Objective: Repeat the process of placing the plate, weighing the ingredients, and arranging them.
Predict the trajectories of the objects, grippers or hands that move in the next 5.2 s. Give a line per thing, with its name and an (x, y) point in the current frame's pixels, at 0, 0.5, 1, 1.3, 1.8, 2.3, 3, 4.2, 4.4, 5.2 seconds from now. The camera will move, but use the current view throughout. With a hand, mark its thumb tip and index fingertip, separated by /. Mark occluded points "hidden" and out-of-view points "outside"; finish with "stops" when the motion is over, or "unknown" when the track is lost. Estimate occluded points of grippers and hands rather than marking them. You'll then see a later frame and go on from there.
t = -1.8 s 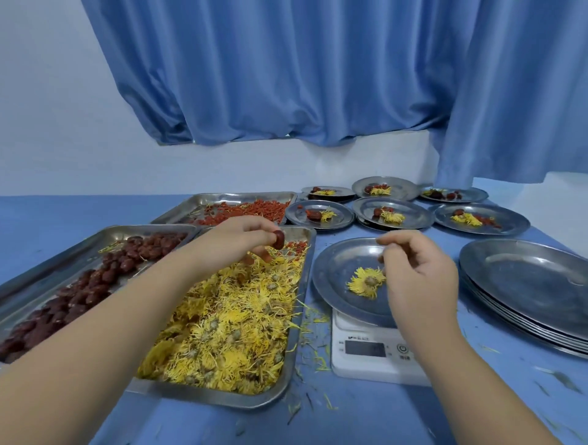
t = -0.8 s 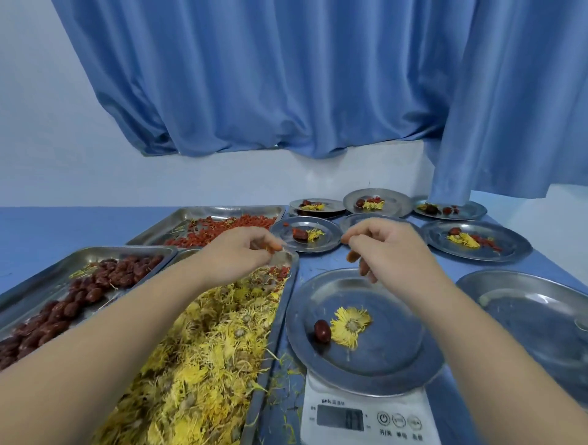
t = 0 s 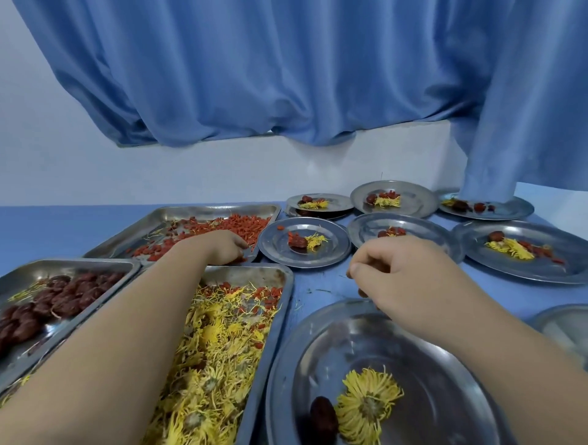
pinch of goji berries: hidden hidden hidden hidden (259, 236) (364, 325) (361, 347) (363, 356) stops
left hand: (239, 252)/(248, 248) (232, 257)/(245, 261) (220, 243)/(234, 240) (217, 244)/(235, 243) (257, 233)/(267, 228) (369, 314)/(389, 310) (342, 309)/(376, 305) (354, 319)/(371, 297) (331, 327)/(350, 310) (262, 356)/(288, 354)
right hand: (357, 264)/(357, 286) (350, 265)/(352, 287) (352, 265)/(352, 286) (352, 265)/(351, 285) (369, 246)/(364, 265) (423, 246)/(423, 264) (560, 444)/outside outside outside outside

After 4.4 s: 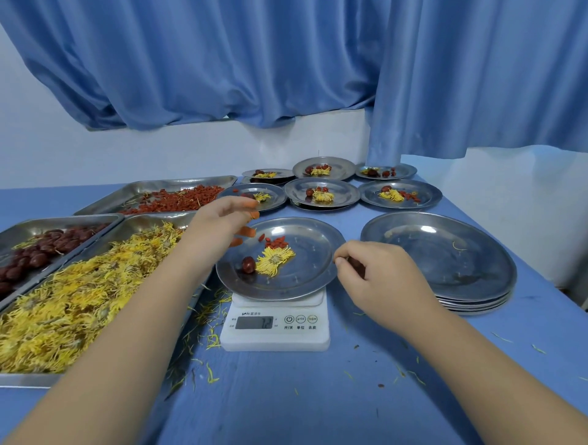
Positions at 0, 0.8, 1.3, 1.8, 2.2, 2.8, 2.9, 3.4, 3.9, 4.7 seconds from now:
round steel plate: (281, 258) (281, 258) (313, 225) (370, 162) (393, 173) (393, 184) (393, 185) (391, 189) stops
dried red date: (248, 265) (248, 265) (276, 233) (339, 168) (367, 175) (369, 187) stops
pinch of goji berries: (275, 242) (275, 242) (294, 214) (358, 158) (387, 169) (387, 181) stops
left hand: (247, 211)/(257, 203) (208, 216)/(220, 214) (194, 207)/(222, 202) (201, 209)/(240, 200) (202, 211)/(242, 200) (195, 211)/(238, 197) (195, 211)/(240, 197) (198, 212)/(239, 200) (204, 209)/(242, 199) (237, 223)/(259, 224)
right hand: (341, 258)/(336, 267) (332, 269)/(336, 268) (368, 229)/(382, 224) (411, 173)/(411, 163) (419, 179)/(427, 169) (418, 192)/(421, 185) (416, 193)/(419, 185) (410, 179)/(423, 172) (388, 178)/(390, 172) (407, 288)/(393, 277)

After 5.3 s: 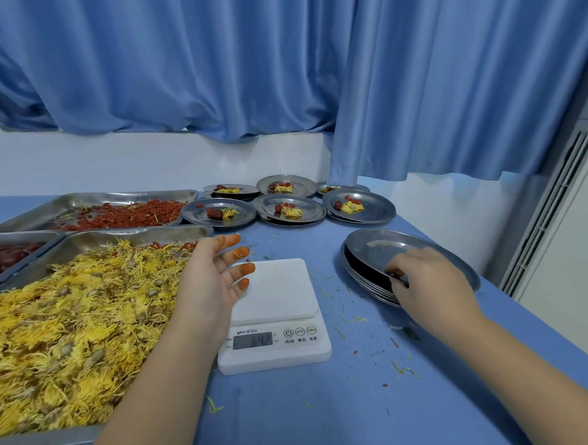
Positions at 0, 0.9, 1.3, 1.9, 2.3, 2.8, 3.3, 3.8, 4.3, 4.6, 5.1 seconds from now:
round steel plate: (411, 259) (279, 270) stops
left hand: (225, 237)/(244, 237) (158, 230)/(185, 225) (156, 231)/(185, 227) (180, 228)/(203, 228) (193, 231)/(208, 227) (219, 230)/(229, 227) (234, 230)/(242, 225) (187, 234)/(196, 239) (104, 295)/(103, 282) (89, 244)/(99, 250) (119, 268)/(94, 268)
right hand: (402, 280)/(394, 279) (313, 300)/(306, 303) (293, 320)/(302, 321) (320, 378)/(308, 330) (317, 373)/(309, 329) (316, 352)/(328, 349) (335, 315)/(333, 325) (304, 305)/(299, 320) (292, 306)/(290, 323) (303, 303)/(295, 320) (302, 305)/(294, 322)

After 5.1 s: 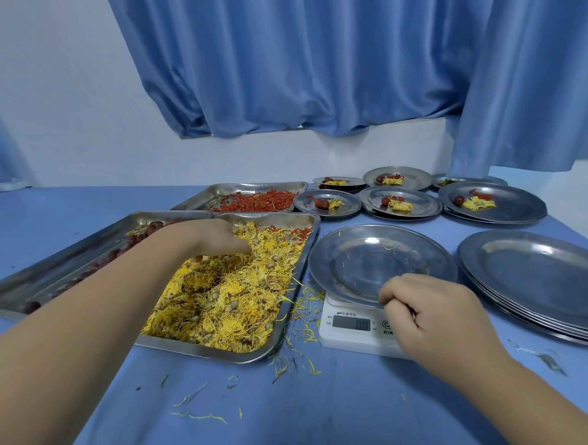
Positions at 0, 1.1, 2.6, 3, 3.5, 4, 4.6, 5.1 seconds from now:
dried red date: hidden hidden hidden (173, 228) (303, 226) (346, 252) stops
left hand: (248, 242)/(232, 241) (374, 242)/(365, 245) (148, 253)/(173, 245) (175, 228)/(178, 225) (306, 228)/(312, 224) (337, 232)/(348, 226) (253, 187)/(257, 187) (268, 207)/(265, 215)
right hand: (405, 298)/(395, 313) (446, 273)/(427, 282) (290, 277)/(289, 290) (297, 274)/(293, 287) (409, 227)/(382, 221) (408, 224)/(384, 221) (350, 186)/(342, 189) (352, 188)/(346, 197)

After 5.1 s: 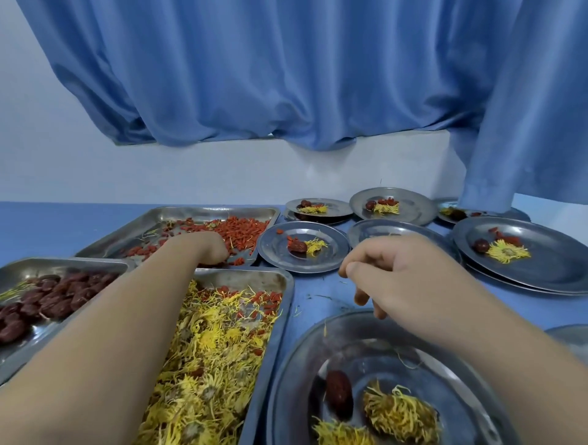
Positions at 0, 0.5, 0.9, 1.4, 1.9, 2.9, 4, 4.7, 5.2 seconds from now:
pinch of goji berries: hidden hidden hidden hidden (233, 233) (374, 317) (380, 331) (380, 376) (380, 376)
left hand: (222, 251)/(219, 259) (229, 258)/(253, 252) (229, 259)/(242, 264) (230, 249)/(234, 250) (232, 240)/(237, 237) (384, 339)/(391, 325) (377, 345)/(389, 331) (384, 322)/(390, 313) (349, 360)/(366, 339)
right hand: (350, 263)/(340, 281) (356, 257)/(347, 275) (356, 257)/(350, 278) (359, 251)/(355, 274) (367, 246)/(362, 267) (419, 231)/(409, 253) outside outside outside

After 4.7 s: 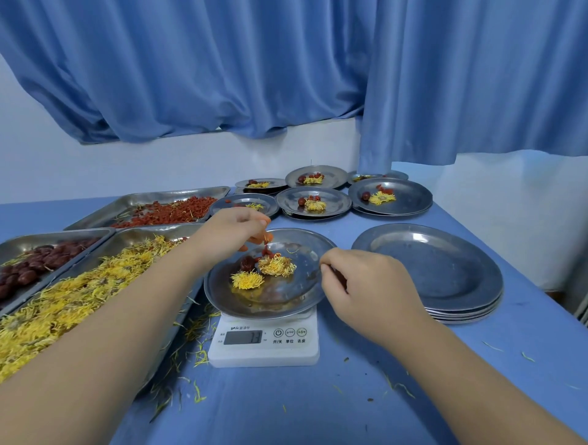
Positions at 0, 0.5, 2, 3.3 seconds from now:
round steel plate: (271, 273) (271, 273) (281, 219) (298, 195)
clump of yellow dried chrysanthemums: (264, 272) (264, 272) (266, 220) (292, 195)
dried red date: (248, 263) (248, 263) (251, 215) hidden
pinch of goji berries: (267, 252) (267, 252) (258, 208) hidden
left hand: (263, 220)/(271, 219) (235, 228)/(246, 221) (175, 221)/(187, 212) (165, 220)/(192, 211)
right hand: (325, 265)/(326, 277) (324, 270)/(323, 280) (328, 224)/(332, 218) (311, 206)/(313, 201)

